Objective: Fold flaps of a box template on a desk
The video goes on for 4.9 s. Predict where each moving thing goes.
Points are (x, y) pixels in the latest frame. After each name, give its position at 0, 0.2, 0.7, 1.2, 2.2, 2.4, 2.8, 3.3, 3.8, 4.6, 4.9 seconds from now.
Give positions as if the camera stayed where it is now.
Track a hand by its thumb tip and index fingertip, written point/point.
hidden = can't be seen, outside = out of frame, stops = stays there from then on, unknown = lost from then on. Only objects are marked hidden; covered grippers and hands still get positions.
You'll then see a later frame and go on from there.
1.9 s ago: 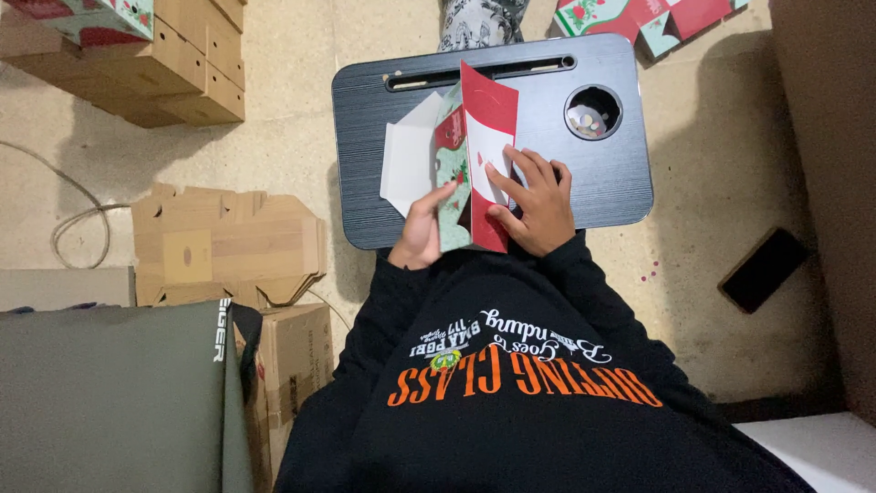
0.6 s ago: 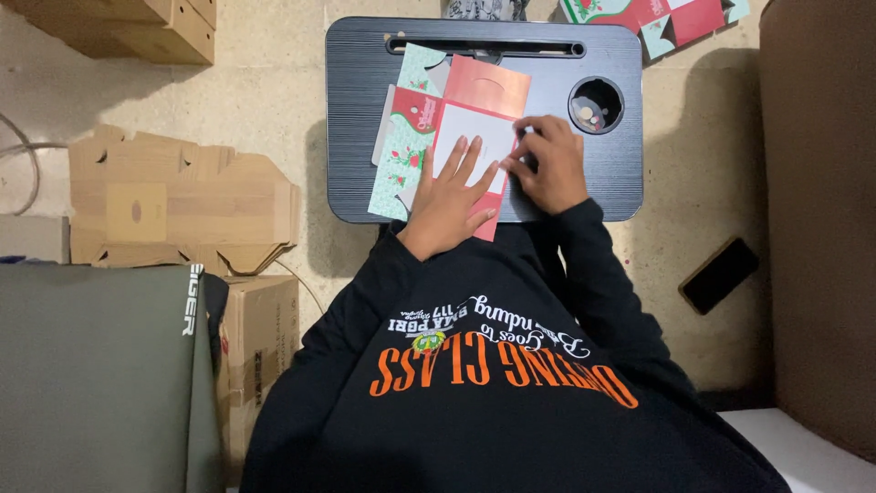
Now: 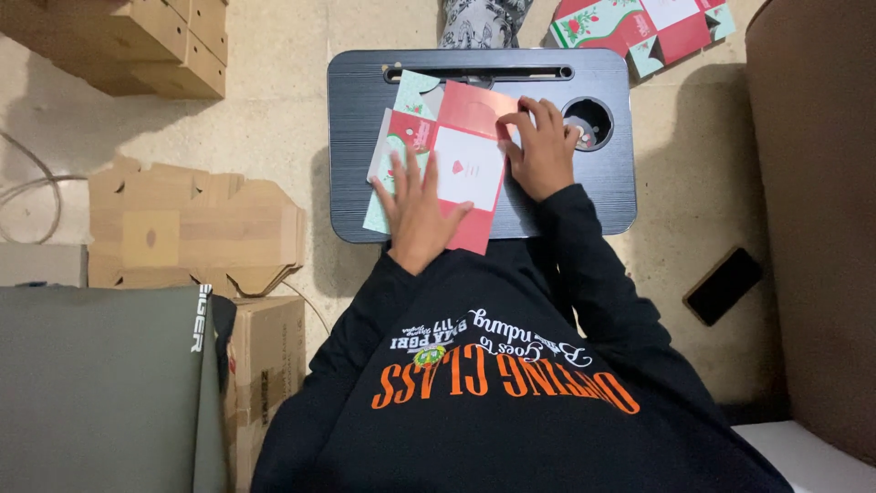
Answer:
red and mint floral box template with white inside: (445, 162) (439, 162) (440, 170) (447, 179) (465, 196) (477, 200) (530, 243) (530, 263) (491, 226) (449, 181) (438, 190)
left hand: (471, 208)/(433, 152) (460, 197)/(405, 136) (453, 188)/(412, 127) (456, 202)/(416, 133) (472, 197)/(439, 145) (492, 216)/(472, 149) (524, 306)/(547, 293) (530, 340)/(549, 288) (465, 261)/(461, 269) (377, 189)/(396, 170) (539, 216)/(537, 159)
right hand: (504, 148)/(505, 125) (500, 165)/(507, 123) (496, 205)/(509, 158) (515, 203)/(528, 164) (546, 189)/(552, 163) (563, 179)/(564, 153) (644, 160)/(585, 144) (596, 192)/(581, 151) (609, 177)/(613, 147) (571, 184)/(568, 170) (555, 206)/(566, 170)

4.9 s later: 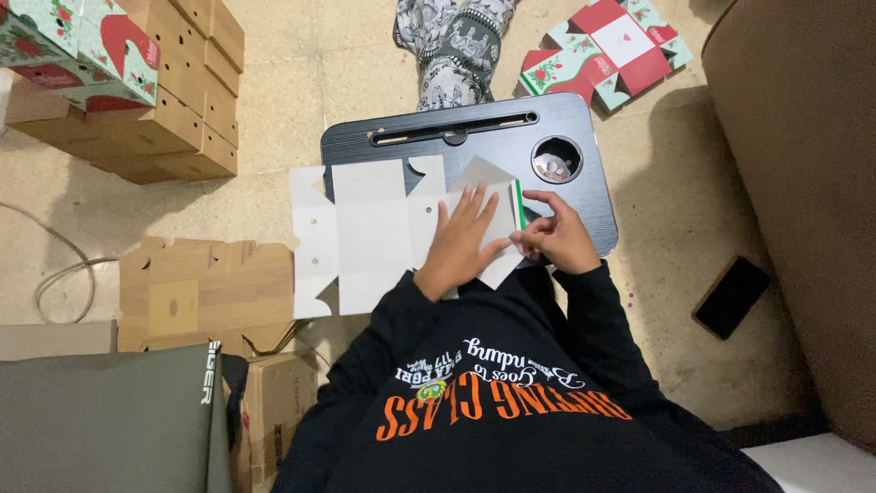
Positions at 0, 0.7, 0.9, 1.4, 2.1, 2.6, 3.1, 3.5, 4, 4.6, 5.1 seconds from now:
red and mint floral box template with white inside: (408, 233) (411, 226) (409, 226) (409, 225) (408, 224) (411, 224) (435, 215) (407, 215) stops
left hand: (503, 246)/(494, 196) (524, 246)/(506, 190) (523, 248)/(504, 191) (524, 247)/(505, 190) (515, 248)/(495, 191) (516, 248)/(489, 188) (484, 252)/(459, 198) (468, 249)/(459, 209) (427, 232)/(421, 194) (480, 261)/(459, 200) (481, 260)/(459, 200)
right hand: (516, 235)/(522, 202) (527, 239)/(536, 232) (524, 233)/(536, 229) (518, 197)/(534, 200) (501, 206)/(527, 191) (528, 205)/(535, 201) (556, 191)/(554, 194) (480, 222)/(473, 208) (465, 245)/(462, 225) (477, 237)/(486, 233) (471, 198)/(483, 196)

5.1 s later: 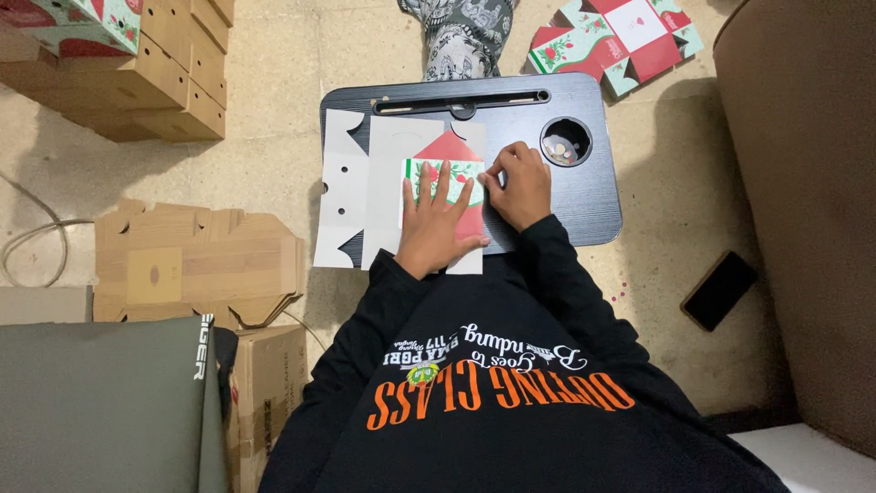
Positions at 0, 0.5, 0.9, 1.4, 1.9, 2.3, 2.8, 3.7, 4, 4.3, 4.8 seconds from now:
red and mint floral box template with white inside: (407, 192) (407, 192) (405, 193) (406, 194) (409, 194) (417, 194) (425, 192) (414, 198) (422, 192) stops
left hand: (488, 243)/(469, 179) (487, 240)/(469, 178) (488, 238)/(468, 178) (488, 237)/(469, 179) (424, 204)/(395, 165) (435, 209)/(407, 165) (412, 205)/(414, 180) (439, 226)/(427, 177) (479, 228)/(462, 177) (475, 226)/(461, 179) (483, 233)/(462, 182)
right hand: (481, 177)/(495, 176) (479, 161)/(501, 165) (479, 160)/(498, 164) (477, 207)/(495, 195) (475, 220)/(492, 185) (482, 218)/(497, 181) (472, 210)/(479, 161) (445, 233)/(441, 189) (480, 230)/(465, 186) (478, 231)/(470, 197) (483, 235)/(474, 210)

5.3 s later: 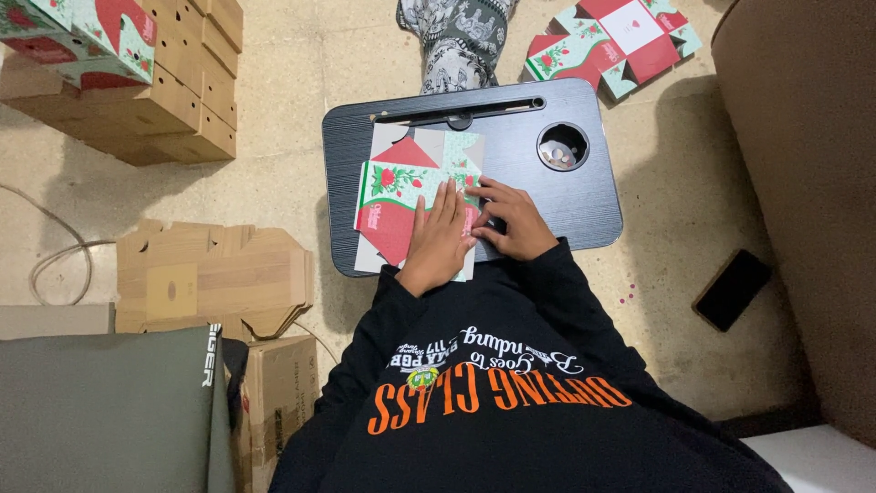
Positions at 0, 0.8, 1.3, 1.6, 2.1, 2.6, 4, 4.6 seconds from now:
red and mint floral box template with white inside: (418, 203) (407, 198) (407, 194) (404, 192) (407, 197) (414, 200) (440, 139) (439, 139)
left hand: (473, 241)/(458, 192) (465, 242)/(449, 192) (464, 238)/(446, 188) (459, 232)/(433, 182) (406, 210)/(353, 169) (387, 196)/(362, 166) (466, 260)/(465, 234) (472, 250)/(463, 198)
right hand: (476, 237)/(482, 228) (471, 200)/(482, 195) (470, 170)/(480, 166) (466, 203)/(475, 195) (465, 225)/(468, 197) (468, 225)/(470, 198) (507, 204)/(528, 161) (468, 249)/(479, 198)

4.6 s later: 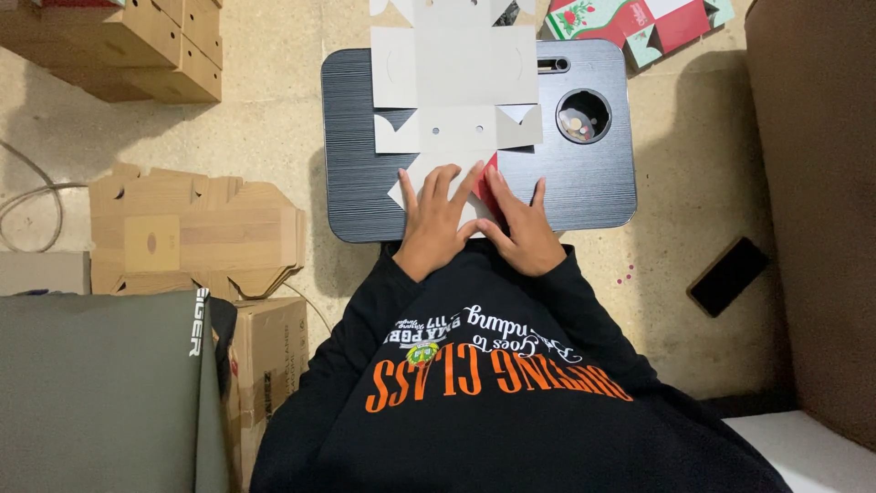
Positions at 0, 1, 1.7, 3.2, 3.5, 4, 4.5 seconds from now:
red and mint floral box template with white inside: (456, 99) (446, 106) (443, 112) (476, 106) (479, 107) (485, 112) (489, 120)
left hand: (481, 224)/(478, 167) (492, 239)/(480, 189) (487, 235)/(478, 178) (472, 247)/(480, 193) (479, 221)/(470, 202) (481, 216)/(486, 159) (477, 232)/(476, 154)
right hand: (479, 223)/(494, 168) (468, 197)/(491, 140) (488, 260)/(493, 201) (515, 259)/(503, 222) (537, 237)/(531, 224) (516, 236)/(508, 218) (480, 237)/(478, 204)

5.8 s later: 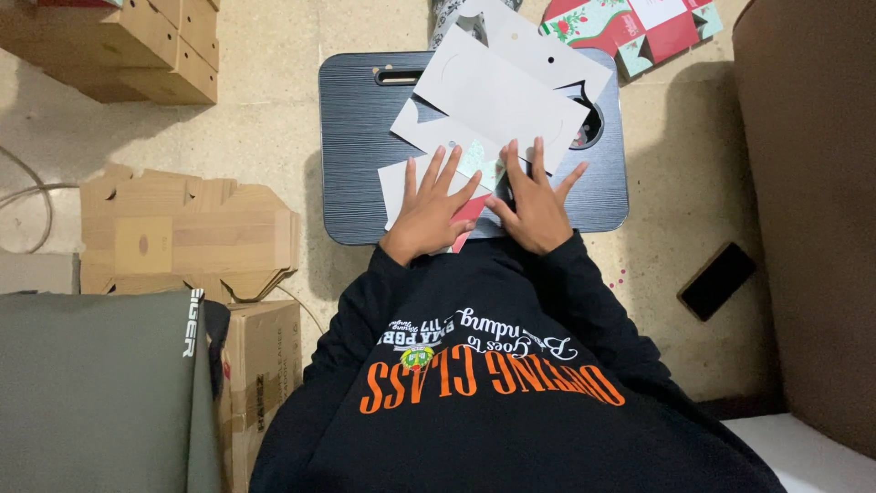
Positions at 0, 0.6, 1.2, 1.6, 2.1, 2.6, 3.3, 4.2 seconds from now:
red and mint floral box template with white inside: (479, 126) (481, 128) (472, 128) (462, 136) (461, 135) (468, 137) (466, 127) (466, 128)
left hand: (472, 230)/(481, 176) (462, 223)/(476, 176) (445, 217)/(437, 155) (491, 223)/(493, 170) (473, 211)/(473, 171) (476, 219)/(478, 179) (476, 219)/(467, 159) (476, 218)/(477, 173)
right hand: (485, 200)/(514, 145) (463, 232)/(481, 173) (445, 252)/(443, 215) (452, 259)/(443, 218) (501, 277)/(493, 234) (515, 264)/(512, 212) (475, 214)/(480, 160) (476, 211)/(482, 160)

